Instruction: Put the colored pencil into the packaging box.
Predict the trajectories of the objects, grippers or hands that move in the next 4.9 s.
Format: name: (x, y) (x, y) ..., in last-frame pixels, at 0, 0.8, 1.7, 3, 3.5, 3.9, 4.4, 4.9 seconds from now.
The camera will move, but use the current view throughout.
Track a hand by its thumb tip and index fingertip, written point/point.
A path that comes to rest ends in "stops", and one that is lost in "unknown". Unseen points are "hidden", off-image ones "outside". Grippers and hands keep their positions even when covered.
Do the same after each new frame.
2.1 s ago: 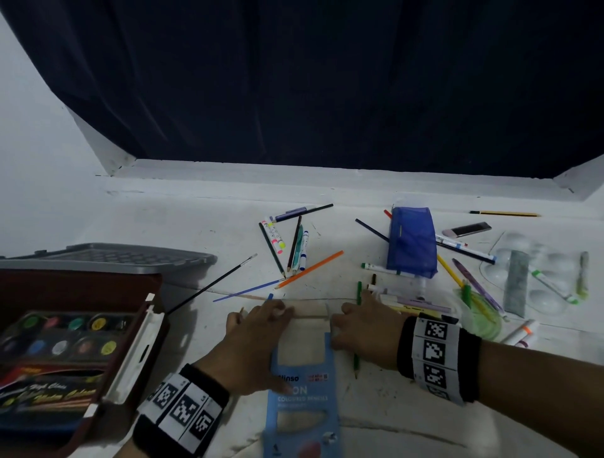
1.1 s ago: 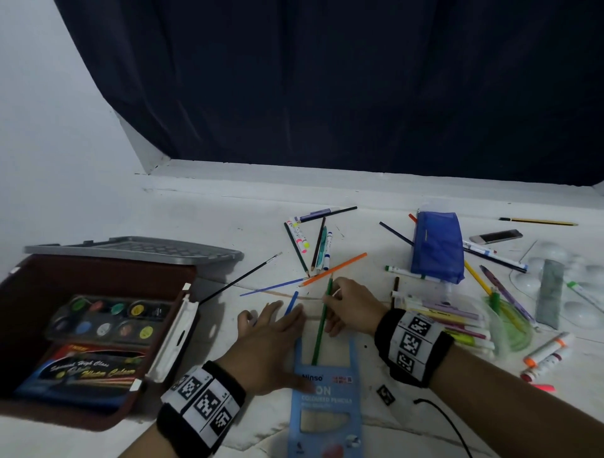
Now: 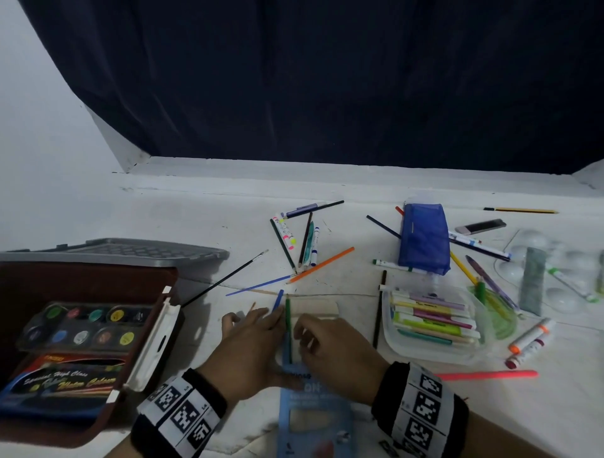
blue colored pencil: (277, 302) (273, 335) (300, 307) (292, 369) (293, 375) stops
neon pink colored pencil: (486, 375) (501, 402) (339, 312) (298, 369) (298, 374) stops
orange colored pencil: (321, 265) (321, 265) (321, 265) (321, 265) (321, 265) (326, 265) (325, 269) (285, 274)
dark brown colored pencil: (379, 310) (379, 310) (379, 310) (379, 310) (379, 310) (392, 321) (387, 325) (351, 297)
left hand: (307, 386)/(298, 313) (258, 369)/(267, 356) (292, 271)/(286, 264) (291, 379)/(291, 322) (298, 347)/(301, 319) (303, 285)/(303, 278) (301, 288)/(300, 280) (278, 255)/(281, 260)
right hand: (299, 342)/(298, 345) (471, 425)/(451, 411) (332, 270)/(329, 263) (315, 374)/(306, 371) (389, 405)/(372, 383) (411, 414)/(395, 401) (375, 362)/(344, 347) (358, 250)/(357, 252)

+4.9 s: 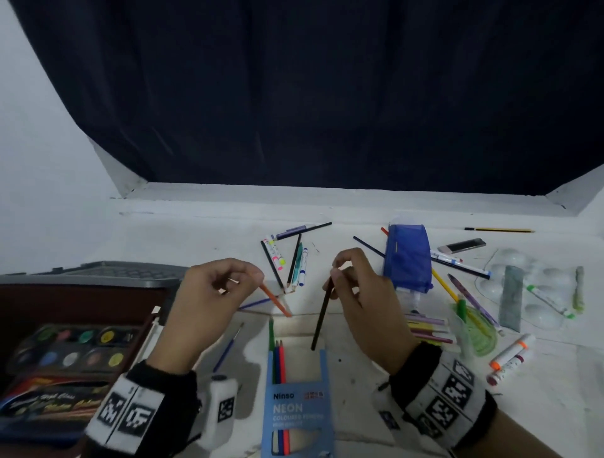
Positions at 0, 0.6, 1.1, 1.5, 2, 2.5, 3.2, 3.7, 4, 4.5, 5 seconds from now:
orange colored pencil: (266, 292) (287, 331) (287, 358) (289, 399) stops
dark brown colored pencil: (323, 312) (301, 330) (299, 351) (296, 366) (294, 400) stops
blue mesh pencil pouch: (408, 257) (408, 257) (408, 257) (408, 257) (408, 257) (408, 257) (408, 257) (413, 257) (412, 258) (433, 245) (455, 326)
left hand: (260, 275)/(262, 279) (281, 277)/(286, 285) (288, 325)/(286, 317) (289, 381)/(286, 341) (283, 392)/(284, 341) (271, 369)/(287, 348) (358, 332)/(359, 334) (415, 275)/(396, 265) (416, 282)/(400, 256) (431, 226)/(442, 215) (442, 293)/(441, 283)
right hand: (333, 269)/(333, 270) (306, 299)/(305, 278) (297, 335)/(295, 316) (297, 359)/(296, 344) (303, 387)/(299, 393) (310, 382)/(296, 379) (434, 356)/(432, 358) (491, 311)/(499, 319) (494, 313)/(492, 310) (504, 285)/(495, 276) (501, 322)/(501, 306)

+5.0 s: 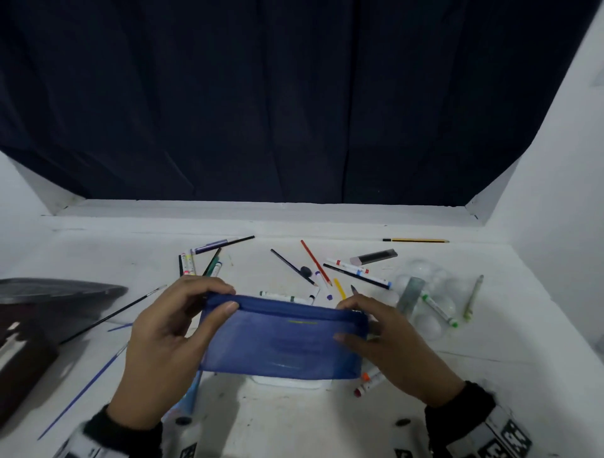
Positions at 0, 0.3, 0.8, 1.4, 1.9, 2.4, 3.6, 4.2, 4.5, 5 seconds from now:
blue mesh pencil pouch: (283, 338) (246, 354) (199, 406) (202, 436) (257, 412) (358, 371) (336, 354) (298, 338) (281, 330) (290, 338)
gray translucent ruler: (409, 299) (409, 299) (409, 299) (409, 299) (409, 299) (402, 305) (338, 248) hidden hidden hidden
left hand: (231, 305)/(230, 295) (179, 330)/(183, 319) (127, 384)/(139, 395) (179, 407)/(169, 417) (187, 390)/(227, 396) (331, 389)/(348, 356) (317, 357)/(321, 330) (293, 362)/(277, 315) (267, 359)/(255, 313) (259, 351)/(268, 321)
right hand: (335, 333)/(334, 317) (312, 320)/(298, 314) (269, 380)/(249, 381) (262, 422)/(270, 432) (321, 398)/(330, 410) (437, 312)/(440, 316) (400, 249)/(390, 254) (370, 255)/(359, 257) (367, 322)/(367, 305) (364, 328)/(368, 322)

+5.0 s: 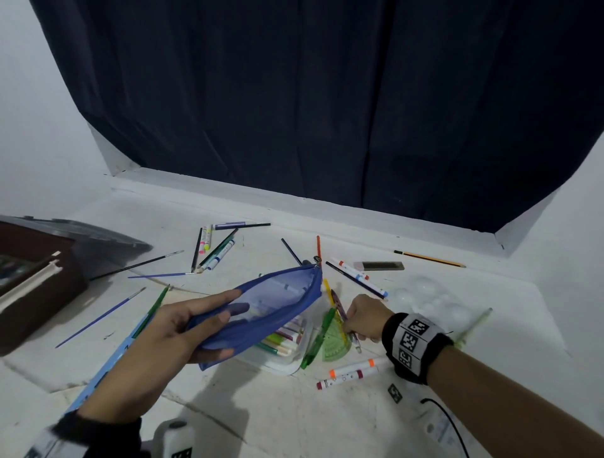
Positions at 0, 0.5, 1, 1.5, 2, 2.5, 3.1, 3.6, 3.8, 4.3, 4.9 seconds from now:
blue mesh pencil pouch: (258, 313) (257, 319) (276, 321) (272, 309) (266, 309) (244, 307) (238, 311) (252, 302) (268, 306) (312, 335) (328, 306)
green translucent protractor: (336, 338) (348, 333) (301, 278) hidden hidden hidden hidden hidden hidden hidden hidden
purple pen: (345, 320) (345, 320) (345, 320) (345, 320) (361, 313) (338, 313) (329, 328) (361, 286) (377, 264) (325, 298) (357, 306)
green pen: (319, 338) (319, 338) (319, 338) (319, 338) (319, 338) (319, 338) (318, 342) (346, 283) (369, 241) (315, 293) (359, 312)
left hand: (224, 314)/(240, 291) (225, 319)/(243, 299) (258, 332)/(268, 299) (249, 323)/(260, 286) (247, 316)/(252, 287) (213, 331)/(228, 285) (211, 331)/(225, 290) (232, 318)/(240, 282) (255, 316)/(256, 286) (305, 345)/(311, 307) (313, 329)/(314, 284)
right hand: (345, 329)/(352, 325) (348, 324)/(353, 311) (324, 271)/(303, 267) (367, 293)/(362, 297) (369, 317)/(372, 309) (355, 307)/(348, 307) (333, 323)/(330, 323) (369, 287)/(367, 291) (371, 252)/(373, 257) (325, 308)/(315, 297) (390, 255)/(383, 255)

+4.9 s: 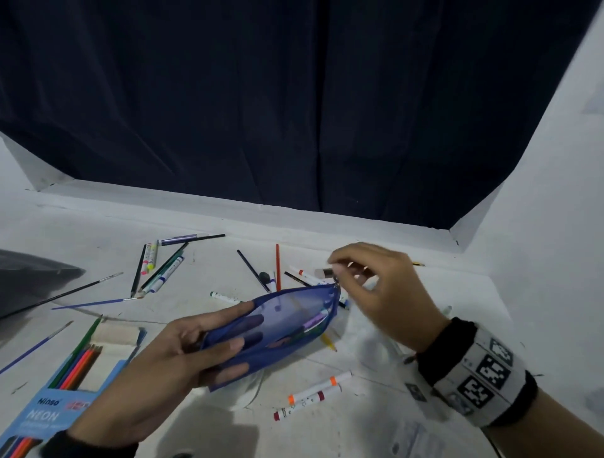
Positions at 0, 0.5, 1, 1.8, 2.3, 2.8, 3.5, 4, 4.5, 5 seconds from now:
blue mesh pencil pouch: (269, 332) (280, 283) (291, 276) (302, 279) (303, 283) (315, 278) (297, 286) (231, 319) (171, 394) (96, 368)
purple pen: (304, 328) (311, 278) (319, 270) (330, 275) (332, 280) (340, 275) (324, 282) (265, 311) (209, 334) (141, 363)
green pen: (300, 339) (321, 248) (342, 241) (356, 248) (358, 254) (367, 245) (349, 255) (270, 319) outside (27, 405)
yellow and black striped pencil: (415, 263) (415, 263) (395, 237) (400, 240) (403, 239) (400, 242) (398, 226) hidden outside outside
small black sharpener: (264, 278) (264, 278) (264, 278) (264, 278) (264, 278) (264, 278) (264, 278) (264, 278) (264, 278) (255, 269)
left hand: (244, 367)/(256, 306) (269, 306)/(272, 269) (278, 302)/(276, 265) (287, 308)/(286, 272) (289, 300)/(291, 269) (305, 311)/(300, 275) (289, 319)/(285, 277) (202, 359)/(219, 301) outside/(165, 358) (36, 425)/(83, 345)
right hand: (339, 265)/(332, 266) (395, 263)/(389, 254) (398, 270)/(394, 267) (413, 263)/(410, 257) (433, 271)/(427, 269) (431, 269)/(427, 267) (398, 246)/(400, 251) (358, 226)/(357, 228) (235, 352)/(221, 362) (171, 314)/(162, 316)

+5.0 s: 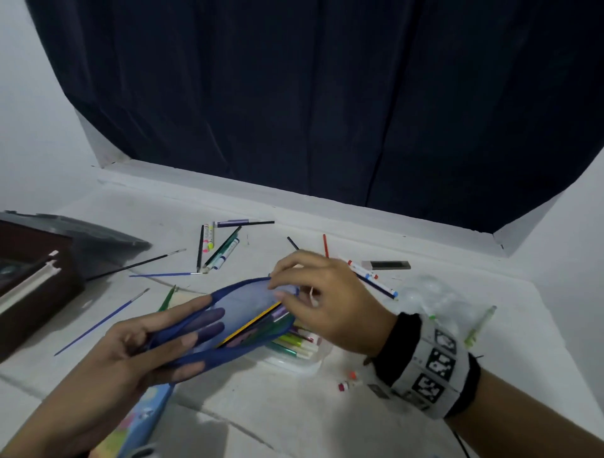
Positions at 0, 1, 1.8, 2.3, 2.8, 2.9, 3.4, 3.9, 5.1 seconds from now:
blue mesh pencil pouch: (226, 324) (147, 276) (189, 270) (195, 264) (185, 262) (182, 266) (124, 277) (112, 284) (137, 288)
purple pen: (264, 323) (174, 275) (214, 271) (221, 263) (208, 261) (205, 264) hidden hidden hidden
green pen: (264, 334) (173, 284) (212, 279) (220, 272) (208, 269) (204, 272) hidden hidden hidden
yellow and black striped pencil: (247, 325) (156, 279) (196, 273) (204, 266) (192, 264) (189, 267) hidden hidden hidden
small black sharpener: (311, 254) (293, 236) hidden hidden hidden hidden hidden hidden hidden
flat pencil lead case: (386, 265) (386, 265) hidden hidden (274, 214) (229, 214) (149, 280) (128, 279) (151, 284)
teal pen: (223, 251) (223, 251) (223, 251) (223, 251) (223, 251) (223, 251) (223, 251) (217, 255) (157, 236)
left hand: (192, 363)/(212, 304) (109, 299)/(141, 269) (146, 295)/(185, 262) (169, 289)/(190, 254) (160, 284)/(181, 254) (160, 288)/(176, 257) (73, 300)/(128, 276) (80, 301)/(108, 277) (115, 301)/(132, 276)
right hand: (281, 286)/(271, 287) (291, 243)/(292, 237) (335, 242)/(327, 242) (374, 268)/(369, 269) (261, 213)/(260, 201) (216, 213)/(213, 200) (166, 240)/(141, 248) (219, 248)/(215, 252) (152, 224)/(145, 216)

